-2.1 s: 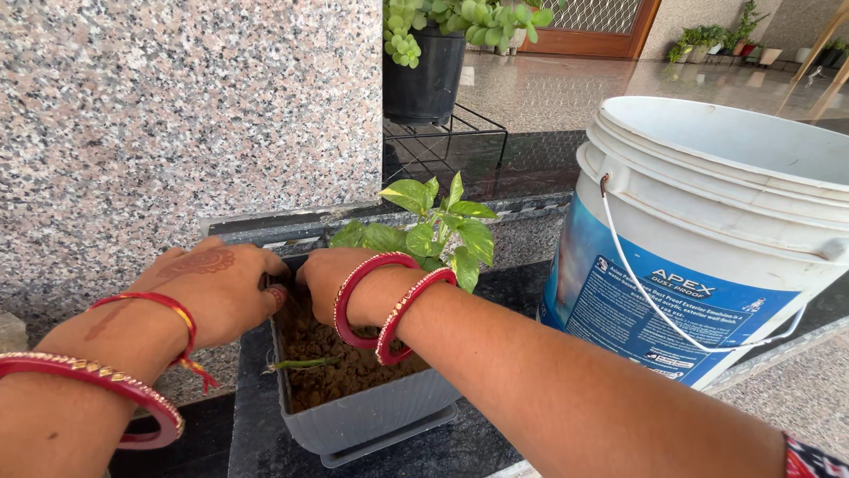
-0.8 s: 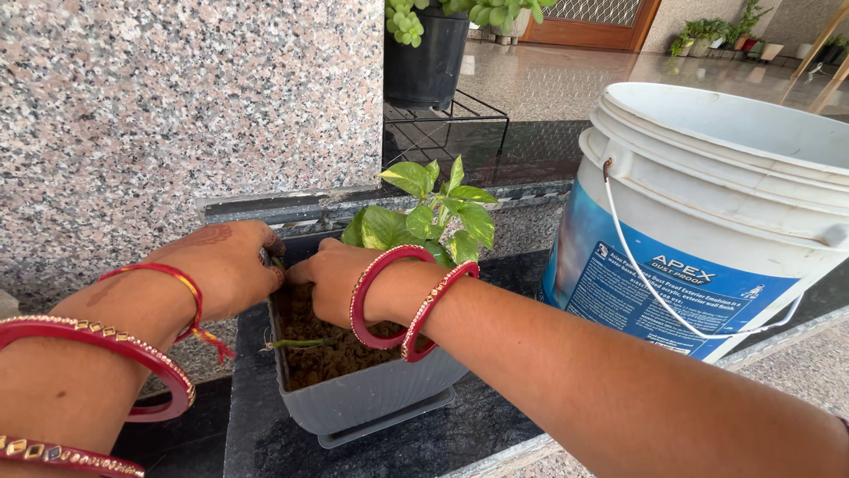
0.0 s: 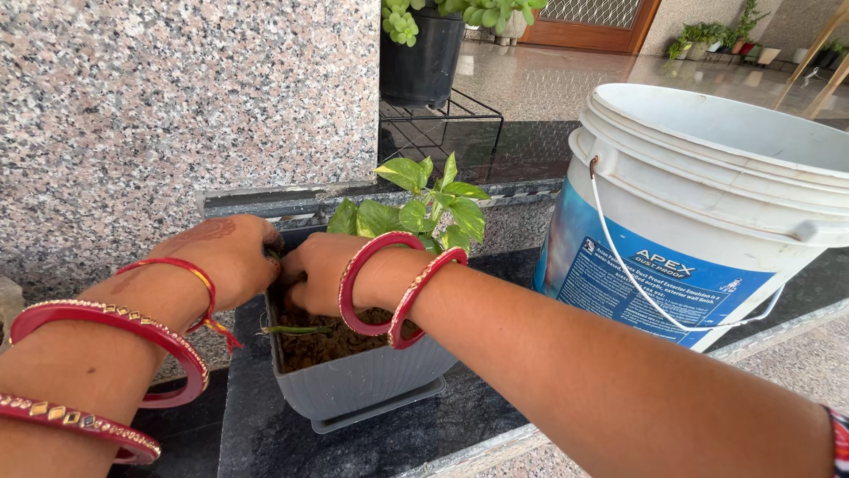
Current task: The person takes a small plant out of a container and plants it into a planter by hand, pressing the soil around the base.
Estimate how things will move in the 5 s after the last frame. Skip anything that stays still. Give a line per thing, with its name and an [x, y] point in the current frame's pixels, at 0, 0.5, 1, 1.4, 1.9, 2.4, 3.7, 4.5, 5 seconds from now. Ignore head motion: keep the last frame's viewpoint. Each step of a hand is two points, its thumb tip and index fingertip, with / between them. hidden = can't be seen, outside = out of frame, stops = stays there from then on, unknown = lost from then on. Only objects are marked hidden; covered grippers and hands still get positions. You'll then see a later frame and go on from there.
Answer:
variegated pothos plant: [410, 215] [400, 205] [406, 213] [398, 212] [401, 205] [395, 198] [400, 203] stops
left hand: [274, 269]/[272, 246] [301, 312]/[264, 291] [256, 318]/[265, 307] [304, 345]/[272, 338] [265, 321]/[292, 313] [315, 311]/[364, 297] [298, 303]/[342, 303] [284, 295]/[325, 294] [284, 300]/[324, 299]
right hand: [299, 297]/[283, 290] [364, 300]/[328, 293] [379, 316]/[335, 317] [404, 303]/[350, 316] [402, 280]/[354, 293] [409, 254]/[383, 247] [396, 272]/[396, 266] [371, 307]/[343, 294] [369, 308]/[368, 299]

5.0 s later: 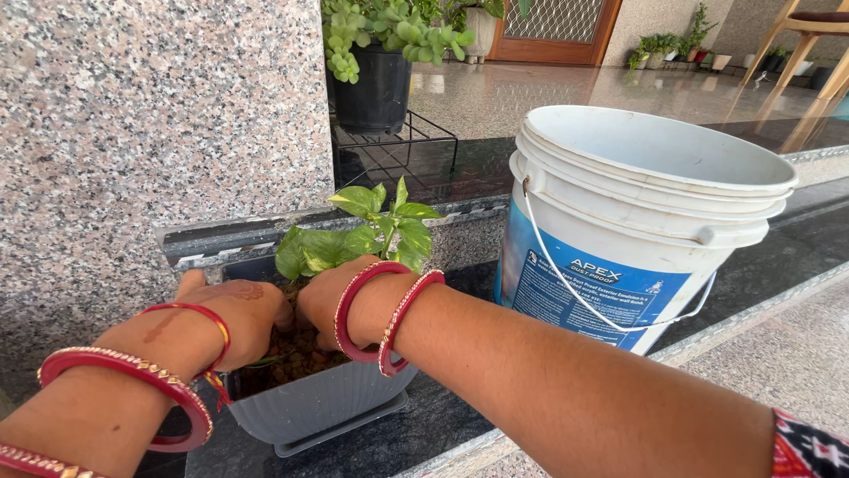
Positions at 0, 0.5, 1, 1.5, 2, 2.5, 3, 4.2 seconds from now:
left hand: [243, 336]/[289, 334] [266, 323]/[276, 319] [250, 379]/[281, 324] [269, 325]/[288, 288] [256, 322]/[274, 291] [271, 358]/[287, 338] [246, 376]/[290, 356] [273, 321]/[293, 305]
right hand: [330, 343]/[332, 333] [320, 309]/[302, 299] [334, 367]/[301, 368] [293, 368]/[251, 344] [281, 382]/[250, 383] [364, 330]/[337, 329] [370, 344]/[327, 383] [372, 322]/[319, 330]

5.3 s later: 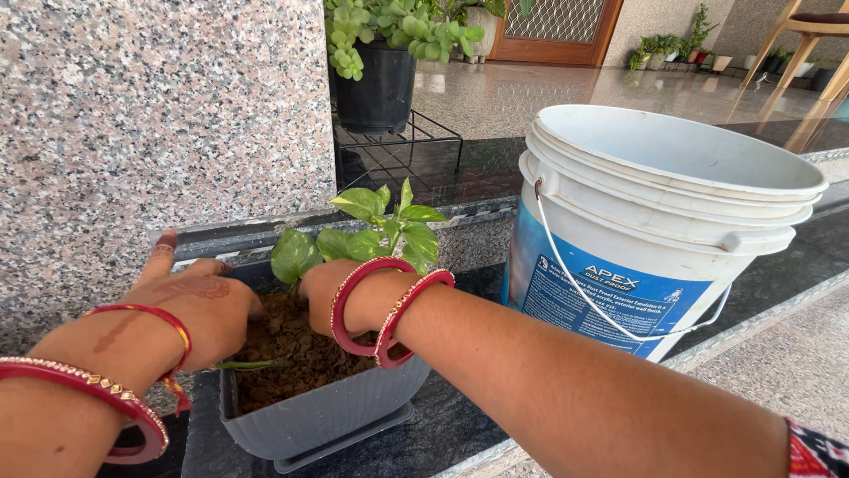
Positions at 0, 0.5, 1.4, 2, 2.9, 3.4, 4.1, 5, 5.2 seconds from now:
left hand: [223, 318]/[269, 313] [240, 348]/[262, 337] [289, 354]/[291, 337] [320, 346]/[340, 322] [283, 357]/[346, 333] [289, 373]/[310, 347] [306, 386]/[311, 335] [291, 332]/[273, 337] [298, 341]/[279, 343]
right hand: [331, 317]/[320, 315] [322, 321]/[275, 319] [378, 337]/[319, 367] [424, 329]/[411, 321] [428, 325]/[391, 319] [371, 344]/[349, 335] [376, 355]/[340, 355] [389, 357]/[380, 329] [392, 347]/[358, 314]

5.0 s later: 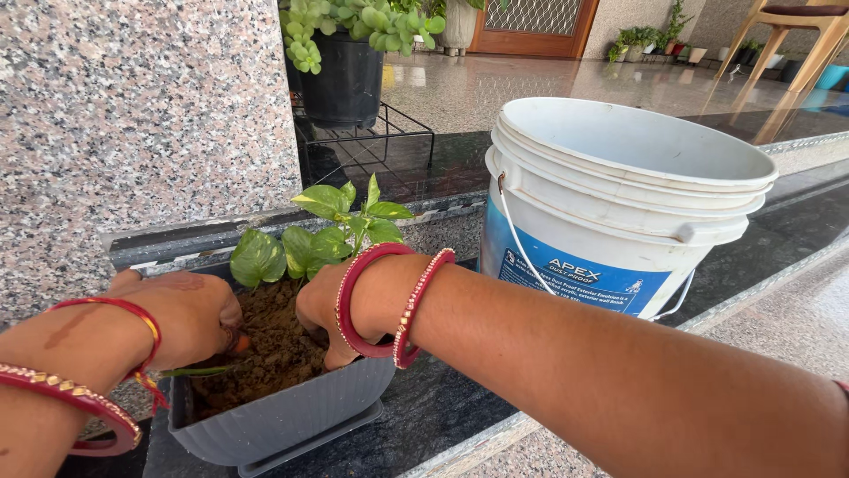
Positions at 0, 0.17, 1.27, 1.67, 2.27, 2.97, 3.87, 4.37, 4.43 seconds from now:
left hand: [238, 344]/[221, 350] [246, 354]/[227, 356] [166, 357]/[180, 350] [222, 367]/[194, 348] [195, 385]/[182, 365] [187, 388]/[210, 331] [190, 338]/[200, 336] [174, 337]/[201, 332] [174, 336]/[197, 331]
right hand: [346, 365]/[338, 334] [348, 354]/[313, 320] [288, 354]/[237, 393] [345, 323]/[303, 350] [295, 364]/[328, 351] [287, 372]/[235, 396] [293, 333]/[280, 329] [293, 334]/[296, 332] [290, 337]/[290, 332]

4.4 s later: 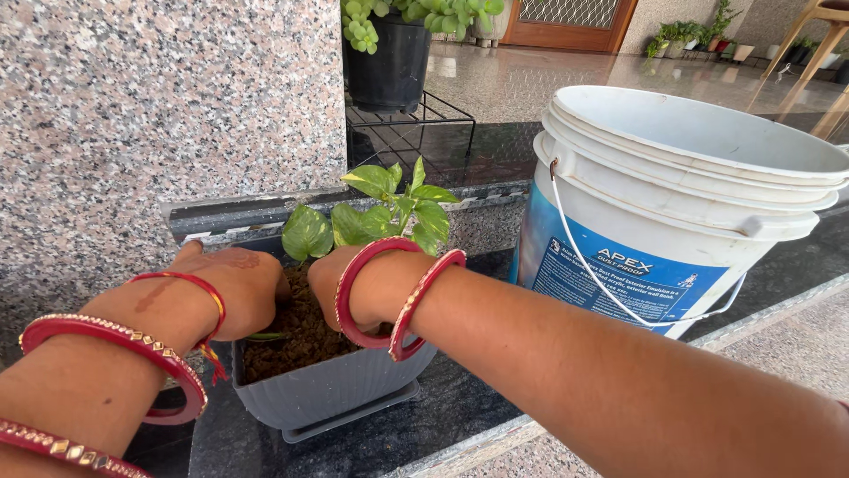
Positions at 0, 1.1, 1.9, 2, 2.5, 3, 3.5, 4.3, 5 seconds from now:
left hand: [260, 307]/[276, 305] [252, 290]/[292, 281] [268, 323]/[291, 281] [284, 334]/[298, 256] [258, 344]/[293, 352] [265, 303]/[281, 288] [253, 276]/[271, 276] [251, 257]/[275, 241] [237, 263]/[279, 239]
right hand: [360, 318]/[359, 313] [348, 289]/[303, 274] [391, 306]/[363, 329] [415, 303]/[391, 319] [366, 314]/[317, 309] [375, 306]/[325, 315] [355, 296]/[331, 297] [309, 308]/[274, 293] [300, 304]/[270, 321]

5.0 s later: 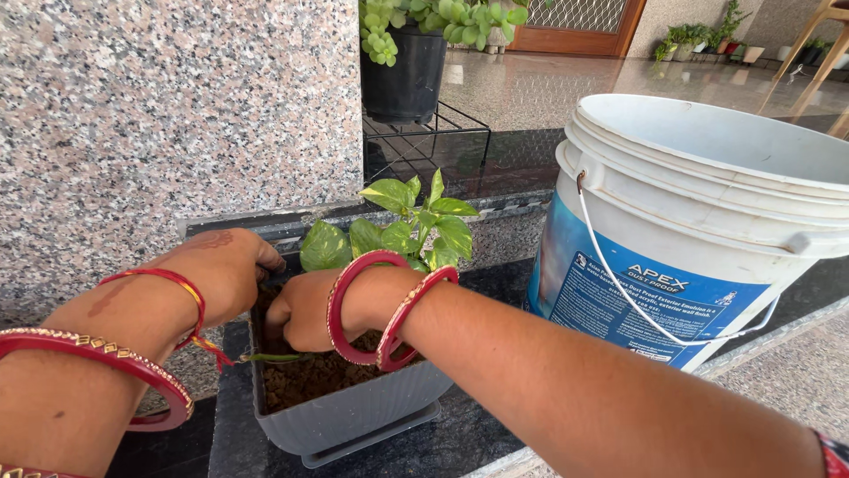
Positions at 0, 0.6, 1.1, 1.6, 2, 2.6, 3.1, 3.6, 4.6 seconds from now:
left hand: [233, 290]/[277, 261] [251, 299]/[281, 281] [249, 301]/[277, 293] [248, 315]/[280, 320] [249, 328]/[279, 339] [240, 327]/[286, 318] [254, 308]/[288, 281] [262, 309]/[296, 293] [245, 314]/[295, 322]
right hand: [301, 332]/[269, 350] [294, 341]/[291, 362] [310, 331]/[261, 347] [338, 310]/[300, 312] [351, 301]/[308, 312] [361, 307]/[323, 307] [360, 291]/[330, 281] [346, 306]/[306, 298] [365, 317]/[343, 308]

